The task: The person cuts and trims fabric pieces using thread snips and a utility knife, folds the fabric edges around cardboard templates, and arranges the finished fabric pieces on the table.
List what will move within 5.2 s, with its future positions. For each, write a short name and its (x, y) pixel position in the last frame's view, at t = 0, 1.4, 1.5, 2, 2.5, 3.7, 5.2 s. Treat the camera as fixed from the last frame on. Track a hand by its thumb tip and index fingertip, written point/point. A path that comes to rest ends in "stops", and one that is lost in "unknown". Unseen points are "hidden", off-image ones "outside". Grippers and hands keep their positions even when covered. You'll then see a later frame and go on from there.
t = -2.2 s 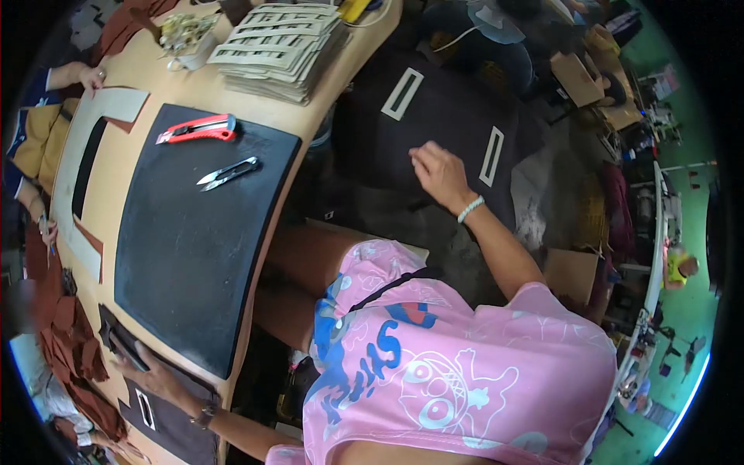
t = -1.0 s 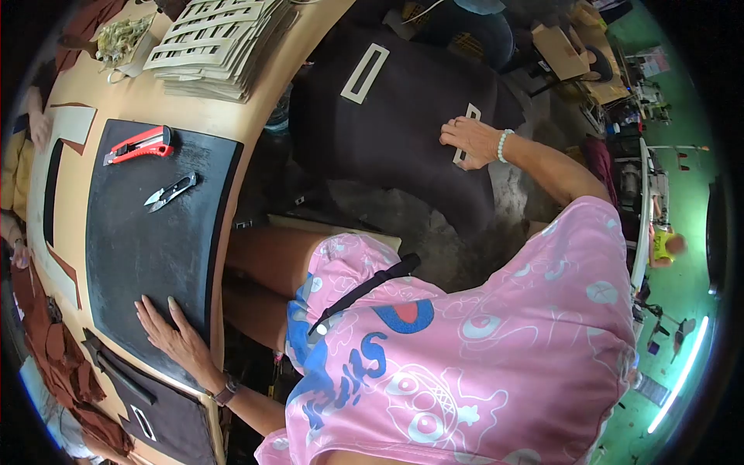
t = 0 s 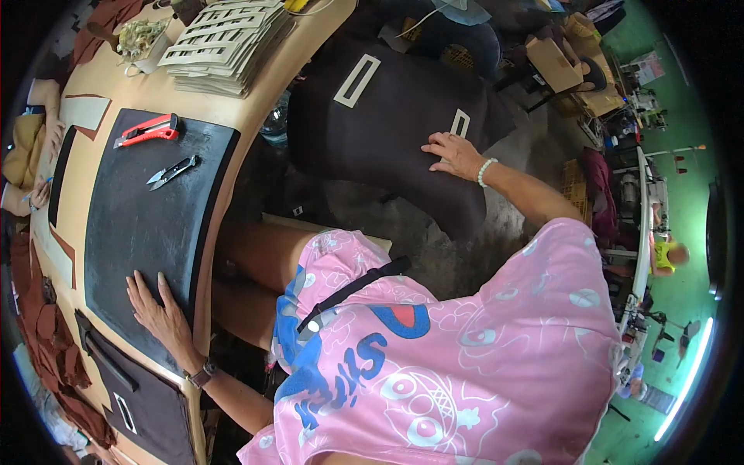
dark fabric piece with cardboard template: (401, 126) (113, 308) (96, 313) (87, 348) (32, 283) (127, 312) (119, 311)
red utility knife: (149, 130) (149, 130) (149, 130) (149, 130) (149, 130) (149, 130) (131, 139)
right hand: (435, 169)/(425, 148) (130, 193)/(116, 186) (111, 178)/(98, 177) (107, 289)/(105, 264) unknown

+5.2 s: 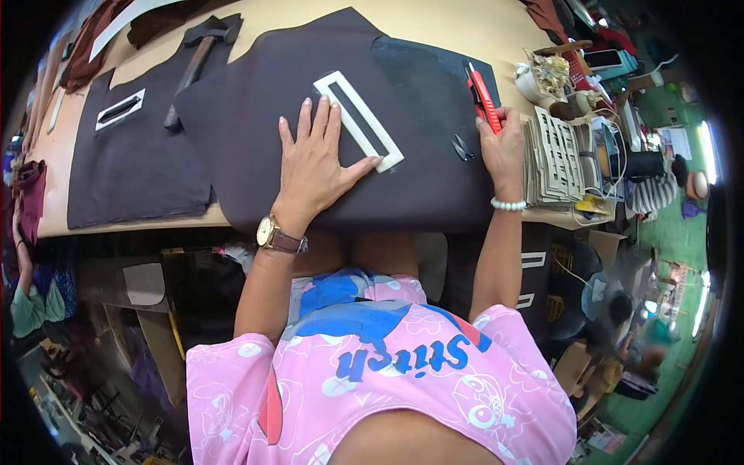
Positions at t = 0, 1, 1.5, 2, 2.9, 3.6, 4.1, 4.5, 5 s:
dark fabric piece with cardboard template: (343, 134) (324, 125) (326, 125) (337, 131) (340, 134) (363, 138) (343, 136) (363, 165) (353, 155)
red utility knife: (484, 99) (359, 113) (362, 114) (352, 86) (416, 172) (493, 111) (490, 119) stops
black thread snips: (463, 149) (463, 149) (463, 149) (463, 149) (463, 149) (463, 149) (494, 159) (516, 167) (397, 154)
left hand: (373, 160)/(331, 103) (373, 164)/(330, 105) (372, 164)/(329, 105) (374, 161)/(330, 103) (373, 162)/(331, 101) (250, 72)/(246, 70) (262, 77)/(275, 83) (304, 87)/(313, 88) (334, 114)/(328, 104)
right hand: (476, 117)/(493, 113) (376, 133)/(373, 101) (377, 132)/(373, 104) (369, 95)/(360, 77) (429, 186)/(423, 156) (495, 124)/(503, 119) (469, 150)/(472, 148) (528, 148)/(525, 144) (388, 145)/(378, 123)

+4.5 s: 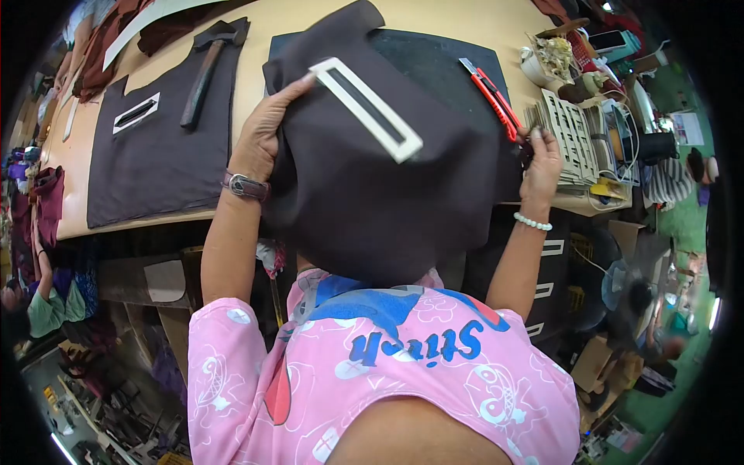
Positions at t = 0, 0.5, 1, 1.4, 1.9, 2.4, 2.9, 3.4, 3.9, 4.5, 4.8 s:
dark fabric piece with cardboard template: (372, 151) (361, 141) (368, 144) (365, 141) (369, 142) (385, 135) (390, 131) (390, 141) (401, 153) (385, 153) (321, 173)
black thread snips: (525, 149) (401, 135) (400, 142) (397, 142) (394, 149) (398, 171) (405, 169) (437, 187) (425, 173) (459, 152) (448, 148)
left hand: (310, 79)/(320, 81) (340, 102)/(334, 94) (355, 111)/(353, 102) (361, 119)/(355, 105) (362, 121)/(359, 114) (371, 135)/(370, 133) (381, 139)/(379, 135) (382, 135)/(383, 123) (400, 157)/(404, 144) (372, 117)/(370, 98) (186, 132)/(147, 125)
right hand: (535, 129)/(533, 125) (391, 127)/(382, 107) (407, 127)/(402, 134) (402, 124)/(401, 133) (399, 138)/(401, 146) (411, 158)/(406, 169) (415, 156)/(415, 165) (417, 173)/(423, 141) (423, 162)/(419, 148) (431, 141)/(436, 128) (422, 153)/(422, 150)

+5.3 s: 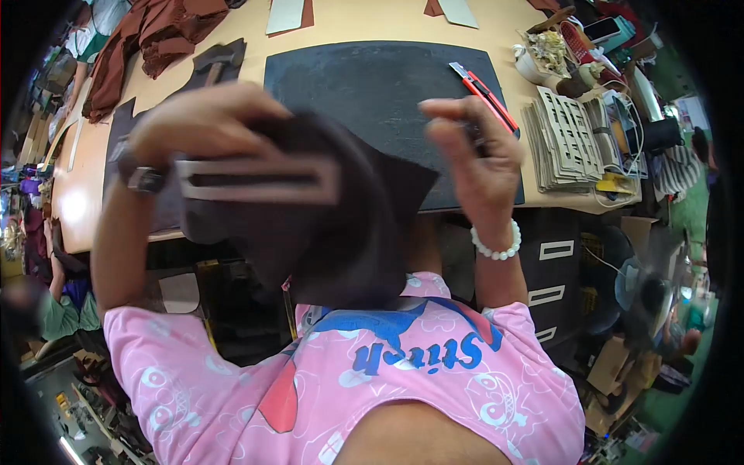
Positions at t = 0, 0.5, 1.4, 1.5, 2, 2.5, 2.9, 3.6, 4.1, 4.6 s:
dark fabric piece with cardboard template: (308, 203) (223, 157) (339, 141) (339, 142) (340, 143) (336, 140) (335, 132) (335, 134) (340, 139) (338, 139)
black thread snips: (474, 136) (439, 144) (394, 155) (394, 155) (396, 160) (394, 166) (396, 180) (401, 178) (408, 180) (409, 181)
left hand: (271, 164)/(279, 143) (239, 119)/(235, 114) (360, 122)/(361, 112) (361, 123)/(365, 116) (365, 133)/(369, 129) (360, 123)/(361, 116) (366, 127)/(369, 130) (375, 139)/(377, 126) (381, 140)/(382, 127) (383, 135)/(387, 134)
right hand: (431, 129)/(424, 110) (444, 135)/(425, 132) (397, 140)/(397, 145) (398, 139)/(397, 144) (397, 143)/(399, 146) (400, 154)/(401, 161) (409, 160)/(403, 171) (415, 158)/(409, 170) (421, 160)/(414, 170) (425, 160)/(413, 169)

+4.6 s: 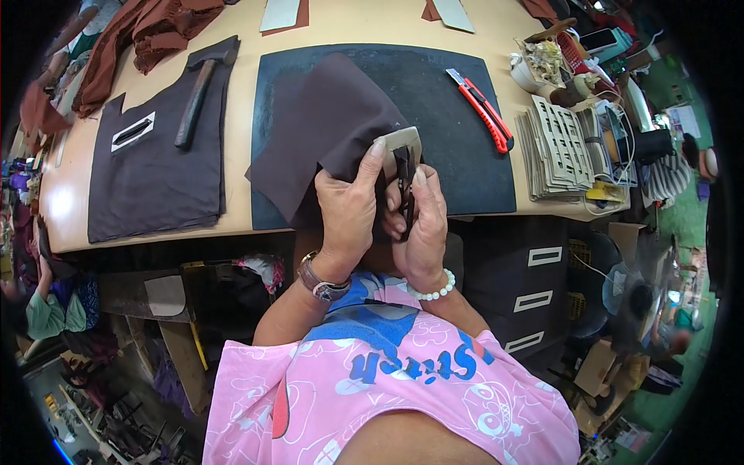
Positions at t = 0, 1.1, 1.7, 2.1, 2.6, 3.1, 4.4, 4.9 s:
dark fabric piece with cardboard template: (335, 145) (335, 143) (334, 141) (327, 143) (325, 146) (322, 142) (327, 136) (312, 139)
black thread snips: (406, 189) (405, 193) (402, 192) (393, 193) (398, 193) (387, 194) (389, 187) (456, 132)
left hand: (382, 142)/(386, 141) (378, 141)/(386, 151) (372, 139)/(378, 141) (361, 140)/(362, 135) (362, 142)/(371, 141) (358, 143)/(361, 145) (366, 154)/(359, 140) (331, 128)/(330, 121)
right hand: (423, 169)/(409, 178) (419, 170)/(405, 174) (416, 171)/(403, 176) (403, 179)/(394, 183) (407, 173)/(392, 164) (404, 178)/(390, 182) (397, 177)/(395, 180) (458, 135)/(460, 126)

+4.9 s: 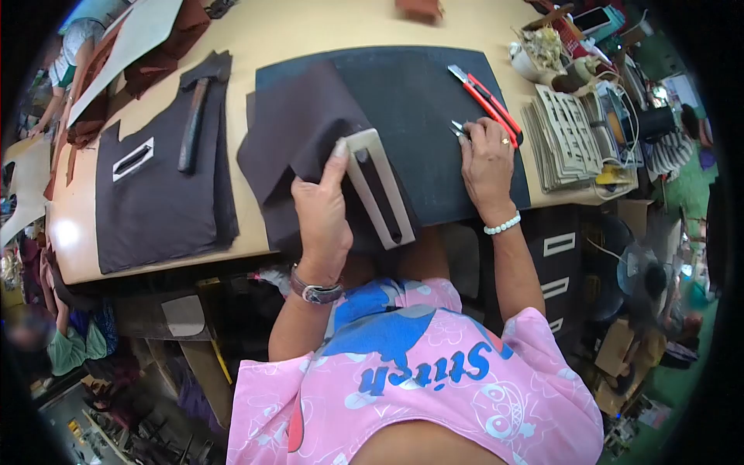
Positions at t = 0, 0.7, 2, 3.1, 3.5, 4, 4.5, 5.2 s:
dark fabric piece with cardboard template: (323, 157) (334, 173) (335, 200) (343, 197) (344, 194) (337, 196) (325, 195) (313, 193)
black thread snips: (465, 131) (481, 143) stops
left hand: (342, 144)/(339, 136) (361, 143)/(364, 137) (207, 189)/(199, 177) (380, 191)/(387, 183) (380, 192)/(385, 186) (331, 180)/(327, 170) (311, 175)/(298, 161) (320, 195)/(295, 174)
right hand: (468, 136)/(470, 126) (382, 144)/(388, 139) (432, 183)/(424, 139) (441, 206)/(442, 180) (416, 183)/(427, 147) (392, 180)/(406, 136) (361, 173)/(375, 125) (296, 154)/(313, 133)

